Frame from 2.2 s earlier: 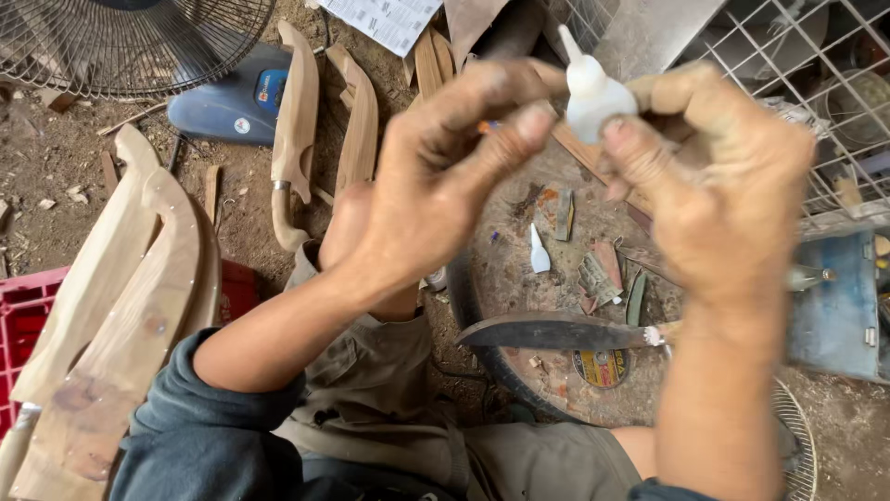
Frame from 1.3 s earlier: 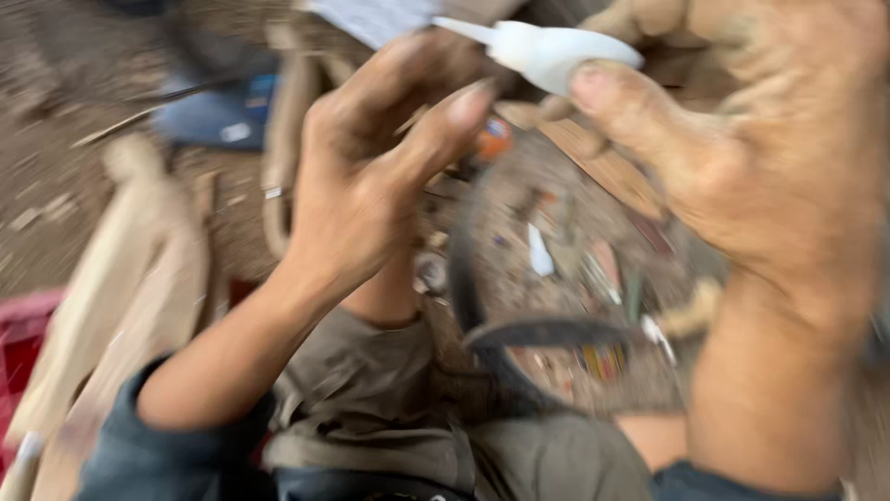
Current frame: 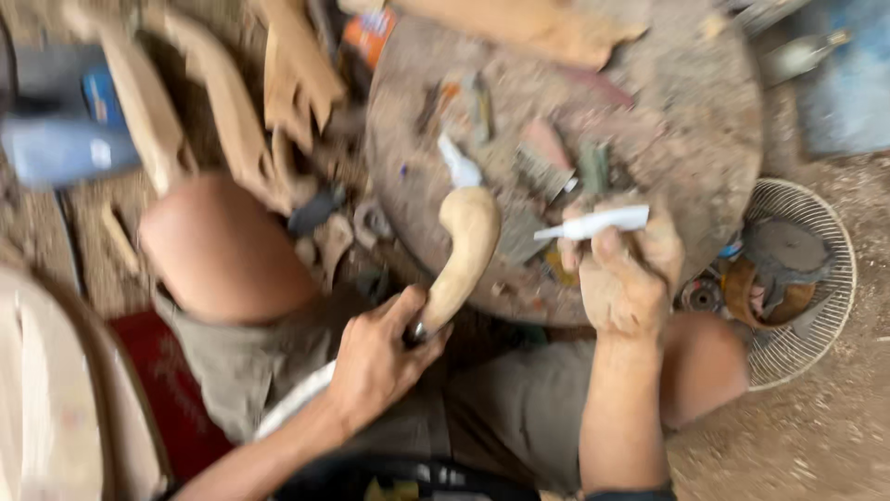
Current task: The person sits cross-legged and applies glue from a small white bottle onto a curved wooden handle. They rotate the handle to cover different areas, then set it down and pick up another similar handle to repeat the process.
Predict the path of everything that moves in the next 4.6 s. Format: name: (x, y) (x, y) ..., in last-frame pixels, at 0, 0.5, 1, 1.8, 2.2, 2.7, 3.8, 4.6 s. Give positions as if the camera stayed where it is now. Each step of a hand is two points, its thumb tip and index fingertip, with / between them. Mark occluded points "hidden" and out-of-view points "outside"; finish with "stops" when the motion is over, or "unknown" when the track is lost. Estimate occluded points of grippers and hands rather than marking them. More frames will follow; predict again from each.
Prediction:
small white glue bottle: (601, 223) (513, 227) (540, 229) (525, 224) (523, 222) (520, 220) (526, 222) (522, 229)
machete with curved wooden handle: (445, 299) (415, 306) (446, 299) (463, 284) stops
left hand: (448, 327)/(423, 306) (422, 338)/(410, 306) (450, 333)/(430, 288) (478, 305)/(486, 251) (480, 305)/(493, 254) (478, 304)/(487, 252) (479, 298)/(491, 249) (476, 302)/(495, 254)
right hand: (610, 233)/(610, 215) (516, 231)/(508, 214) (544, 234)/(534, 217) (517, 225)/(516, 214) (517, 224)/(514, 213) (516, 221)/(513, 211) (518, 228)/(516, 215) (507, 231)/(509, 218)

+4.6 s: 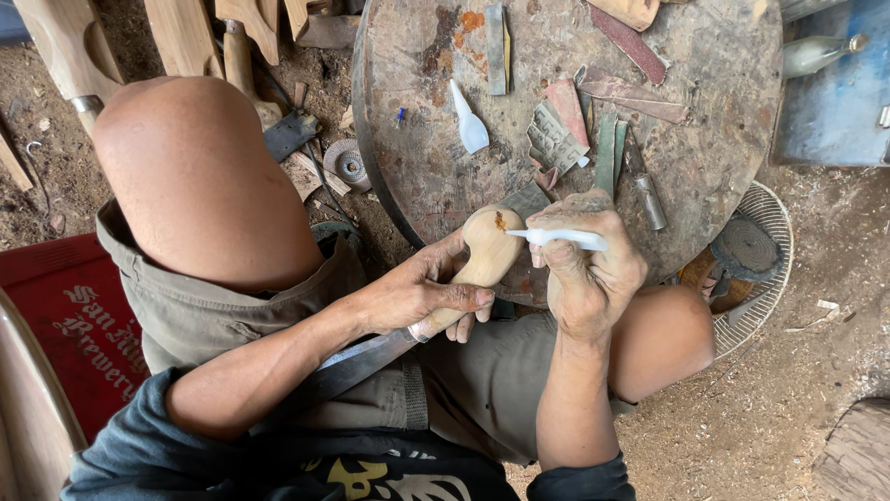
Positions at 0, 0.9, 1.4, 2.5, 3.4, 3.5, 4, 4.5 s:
small white glue bottle: (563, 238) (557, 243) (549, 246) (546, 253) (563, 236) (563, 236) (592, 203) (571, 211)
machete with curved wooden handle: (476, 273) (474, 277) (471, 275) (470, 275) (471, 278) (472, 277) (461, 243) (468, 245)
left hand: (488, 298)/(506, 243) (486, 301)/(505, 251) (484, 299)/(501, 250) (481, 298)/(499, 247) (486, 303)/(498, 274) (488, 302)/(499, 270) (492, 266)/(477, 267) (500, 267)/(483, 275)
right hand: (549, 240)/(546, 220) (554, 245)/(550, 224) (537, 245)/(538, 231) (530, 251)/(532, 232) (563, 242)/(556, 221) (559, 241)/(552, 218) (588, 205)/(572, 184) (559, 212)/(548, 193)

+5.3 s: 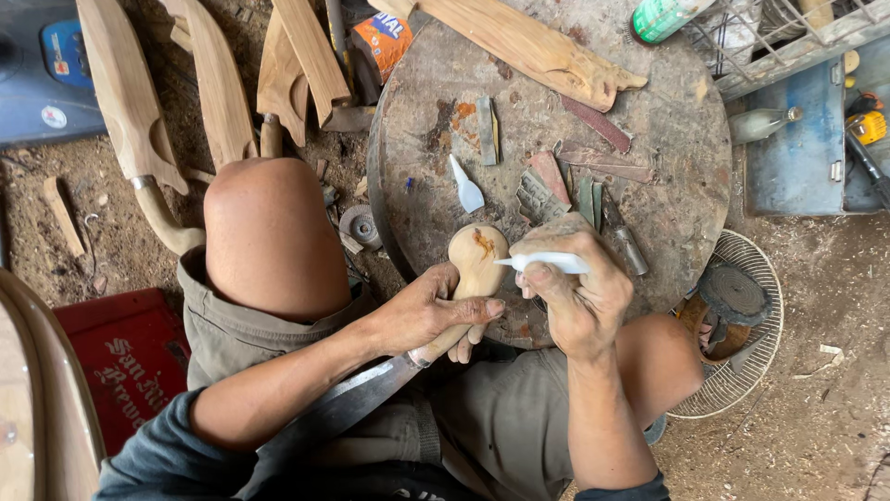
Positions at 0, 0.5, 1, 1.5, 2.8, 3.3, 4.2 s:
small white glue bottle: (548, 262) (545, 259) (553, 261) (545, 264) (563, 263) (561, 268) (570, 228)
machete with curved wooden handle: (471, 287) (472, 287) (473, 291) (474, 290) (475, 294) (468, 281) (462, 264)
left hand: (495, 306)/(483, 316) (494, 305)/(482, 308) (497, 310)/(485, 311) (497, 311)/(488, 309) (501, 319)/(503, 279) (481, 303)/(485, 266) (462, 286)/(444, 263)
right hand: (536, 262)/(532, 250) (530, 256)/(529, 243) (536, 257)/(536, 240) (533, 264)/(528, 248) (554, 263)/(549, 246) (551, 269)/(548, 248) (587, 227)/(589, 218)

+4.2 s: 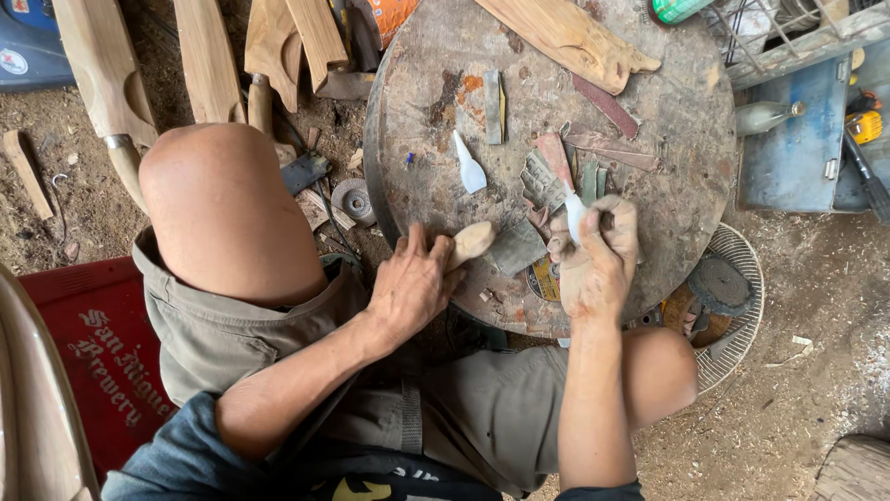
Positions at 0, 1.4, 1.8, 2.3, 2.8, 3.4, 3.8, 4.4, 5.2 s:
small white glue bottle: (576, 216) (464, 274) hidden hidden hidden (484, 254) (469, 250) stops
machete with curved wooden handle: (462, 248) (436, 296) (428, 283) (437, 292) (431, 287) (481, 285) (469, 277) stops
left hand: (461, 270)/(443, 246) (451, 321)/(447, 291) (445, 308)/(442, 280) (460, 312)/(445, 298) (446, 311)/(438, 289) (492, 317)/(490, 275) (479, 309)/(478, 273) (482, 309)/(489, 270) (481, 302)/(485, 262)
right hand: (593, 216)/(595, 206) (454, 281)/(468, 265) (680, 403)/(688, 386) (621, 331)/(617, 322) (618, 334)/(617, 331) (578, 356)/(577, 352) (587, 362)/(585, 356) (536, 278)/(542, 271) (507, 283)/(517, 259)

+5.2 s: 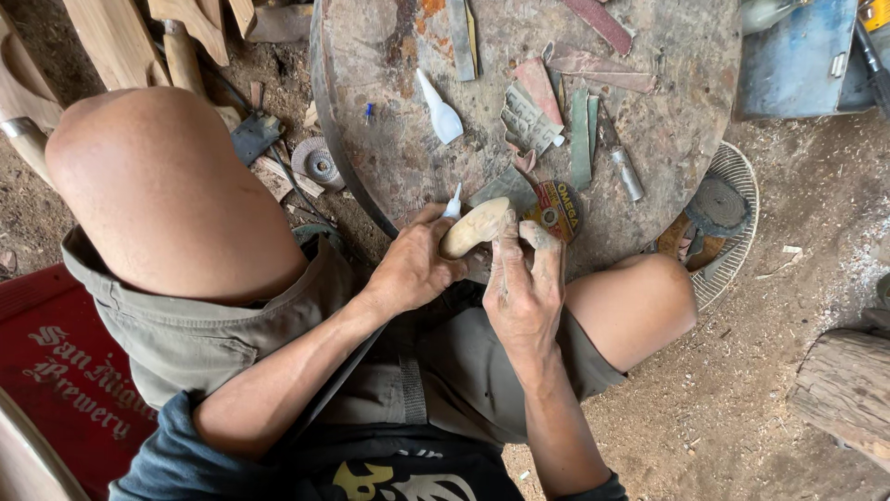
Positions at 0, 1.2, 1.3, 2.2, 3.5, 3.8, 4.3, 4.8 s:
small white glue bottle: (453, 206) (452, 207) (452, 206) (452, 208) (445, 203) (445, 202) (450, 202) (471, 217)
machete with curved wooden handle: (464, 234) (462, 233) (461, 233) (463, 233) (464, 232) (460, 231) (454, 234) (468, 253)
left hand: (473, 264)/(474, 220) (475, 268)/(476, 224) (475, 264)/(476, 222) (469, 265)/(474, 217) (448, 267)/(450, 213) (449, 264)/(453, 208) (456, 267)/(467, 228) (485, 293)/(497, 256)
right hand: (500, 242)/(508, 215) (505, 251)/(513, 208) (499, 255)/(505, 213) (504, 249)/(526, 220) (500, 247)/(511, 216) (487, 259)/(512, 217) (496, 277)/(516, 234) (486, 253)/(479, 229)

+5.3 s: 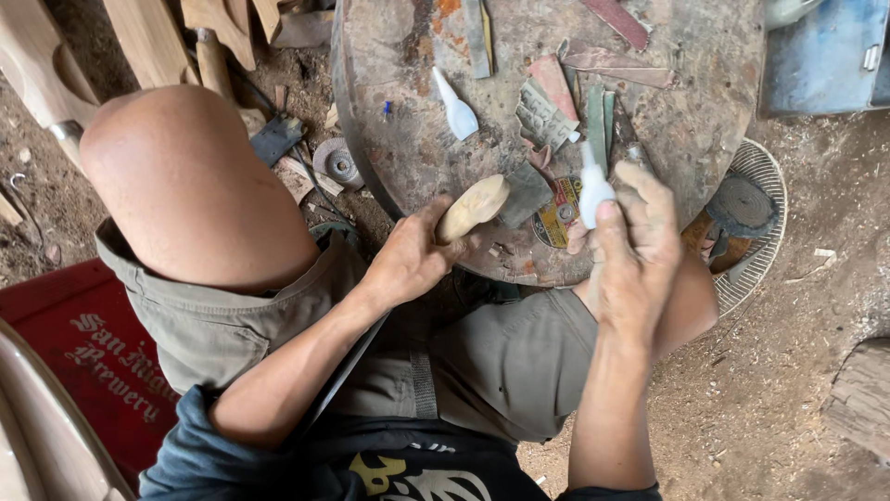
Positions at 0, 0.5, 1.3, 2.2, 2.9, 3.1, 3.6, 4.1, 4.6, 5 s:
small white glue bottle: (594, 192) (552, 213) (527, 221) (537, 216) (545, 212) (547, 210) (549, 207) (548, 205) (766, 326) (647, 323)
machete with curved wooden handle: (460, 217) (459, 211) (460, 212) (459, 213) (460, 214) (460, 215) (460, 215) (459, 216) (459, 234) (457, 239)
left hand: (470, 242)/(466, 208) (471, 231)/(460, 199) (472, 232)/(460, 199) (471, 233)/(461, 202) (473, 233)/(460, 205) (471, 234)/(459, 205) (474, 234)/(463, 209) (476, 232)/(466, 205) (470, 260)/(456, 231) (469, 263)/(446, 230)
right hand: (602, 210)/(614, 181) (560, 211)/(573, 210) (525, 220)/(539, 215) (536, 215)/(551, 214) (543, 210)/(560, 211) (546, 208)/(563, 209) (548, 206)/(563, 209) (549, 200)/(562, 204) (755, 351)/(770, 347) (646, 316)/(669, 315)

